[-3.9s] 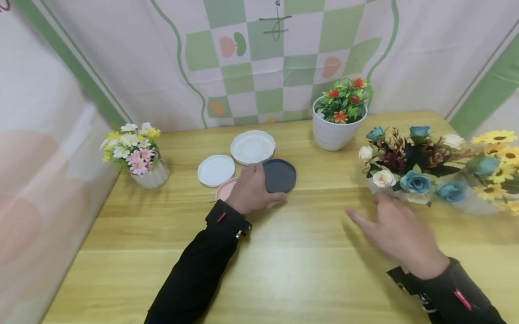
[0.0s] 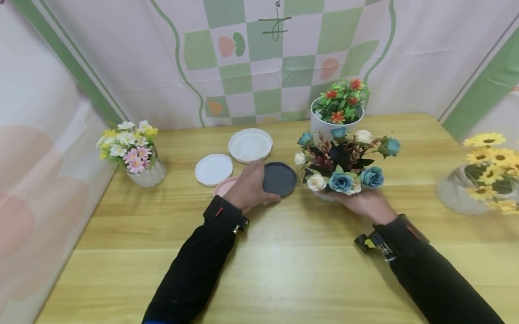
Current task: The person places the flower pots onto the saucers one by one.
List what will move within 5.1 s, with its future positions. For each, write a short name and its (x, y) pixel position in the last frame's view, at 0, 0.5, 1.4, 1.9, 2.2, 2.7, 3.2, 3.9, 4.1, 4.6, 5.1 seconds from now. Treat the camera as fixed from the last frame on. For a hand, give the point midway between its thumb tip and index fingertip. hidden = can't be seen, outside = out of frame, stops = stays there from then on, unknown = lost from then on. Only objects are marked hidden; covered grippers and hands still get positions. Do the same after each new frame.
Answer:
pot of blue and cream roses: (341, 170) (330, 169) (315, 157) (293, 157) (284, 158) (281, 160) (280, 164) (287, 165) (292, 166) (317, 170) (341, 173)
left hand: (283, 180) (284, 180) (283, 179) (289, 179) (288, 175) (287, 177) (287, 176) (295, 175) (300, 177) (320, 185) (342, 188)
right hand: (338, 174) (327, 178) (314, 166) (291, 160) (283, 161) (282, 164) (286, 169) (290, 172) (295, 174) (315, 180) (337, 183)

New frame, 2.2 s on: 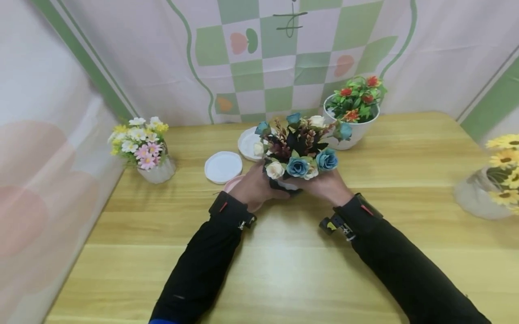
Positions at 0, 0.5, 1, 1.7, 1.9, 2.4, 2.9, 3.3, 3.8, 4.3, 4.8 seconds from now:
pot of blue and cream roses: (297, 157) (293, 159) (292, 163) (300, 164) (305, 165) (330, 170) (356, 174) (377, 176) (398, 174) (406, 163) (407, 153)
dark gray saucer: (282, 187) hidden hidden hidden hidden hidden hidden hidden hidden hidden (387, 186)
left hand: (299, 174) (299, 176) (299, 175) (308, 175) (312, 177) (333, 186) (355, 189) (372, 192) (388, 196) (395, 180) (398, 169)
right hand: (295, 160) (293, 163) (298, 168) (301, 172) (307, 174) (328, 180) (351, 184) (370, 187) (388, 181) (396, 164) (398, 158)

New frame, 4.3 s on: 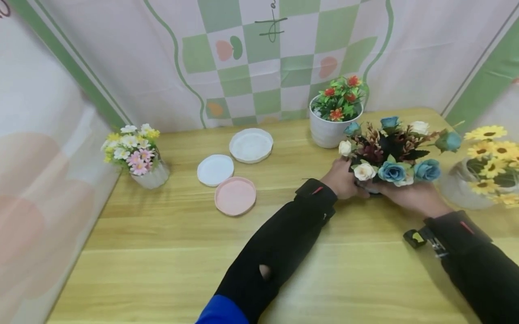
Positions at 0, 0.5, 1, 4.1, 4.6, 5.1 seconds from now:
pot of blue and cream roses: (388, 158) (392, 149) (392, 146) (389, 150) stops
left hand: (381, 176) (386, 165) (383, 163) (252, 204) stops
right hand: (380, 160) (382, 154) (384, 148) unknown

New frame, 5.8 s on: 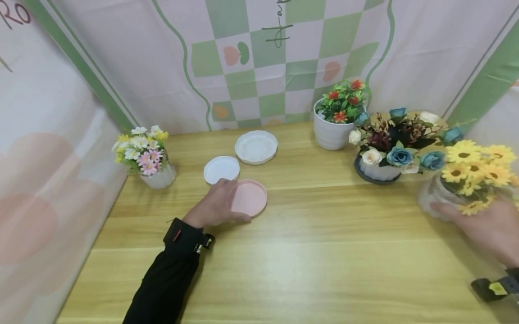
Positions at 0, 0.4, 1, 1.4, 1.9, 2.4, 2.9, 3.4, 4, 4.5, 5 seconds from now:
pot of yellow daisies: (464, 183) (459, 187) (442, 196) (427, 198) (404, 199) (383, 198) (366, 195) (353, 191) (341, 185) (334, 178) (334, 178)
right hand: (460, 190) (452, 189) (438, 201) (425, 202) (402, 204) (383, 208) (369, 199) (356, 202) (344, 198) (337, 192) (337, 192)

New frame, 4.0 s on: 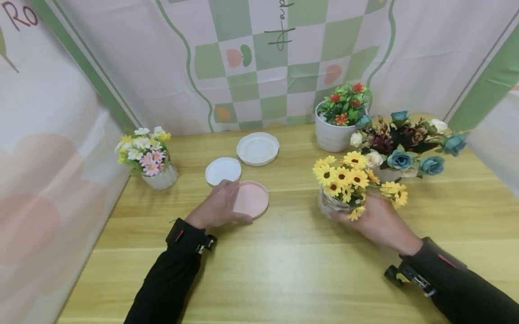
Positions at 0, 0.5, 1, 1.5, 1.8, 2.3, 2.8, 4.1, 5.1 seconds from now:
pot of yellow daisies: (342, 187) (335, 180) (335, 180) (334, 180) (335, 179) (334, 179) (334, 179) (291, 179) (284, 185)
pink saucer: (248, 200) (250, 200) (254, 202) (266, 205) (275, 206) (285, 206) (286, 206) (289, 217) (282, 222)
left hand: (259, 203) (260, 203) (264, 206) (275, 210) (283, 210) (292, 210) (293, 210) (305, 208) (297, 205)
right hand: (345, 200) (338, 194) (338, 194) (338, 195) (337, 195) (337, 195) (338, 193) (300, 188) (291, 195)

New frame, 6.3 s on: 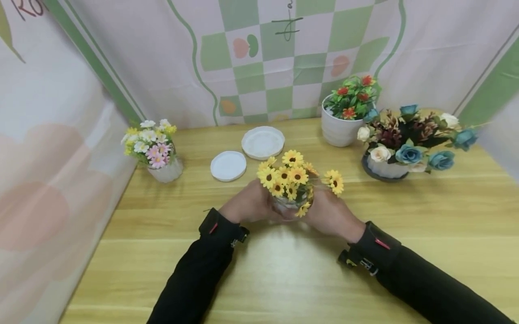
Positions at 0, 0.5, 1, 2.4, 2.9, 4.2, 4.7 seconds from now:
pot of yellow daisies: (287, 184) (287, 184) (289, 183) (338, 178) (362, 176) (388, 166) (394, 160)
left hand: (300, 201) (299, 206) (301, 204) (335, 212) (356, 207) (380, 186) (387, 176)
right hand: (298, 197) (302, 202) (304, 201) (349, 197) (369, 195) (390, 184) (397, 179)

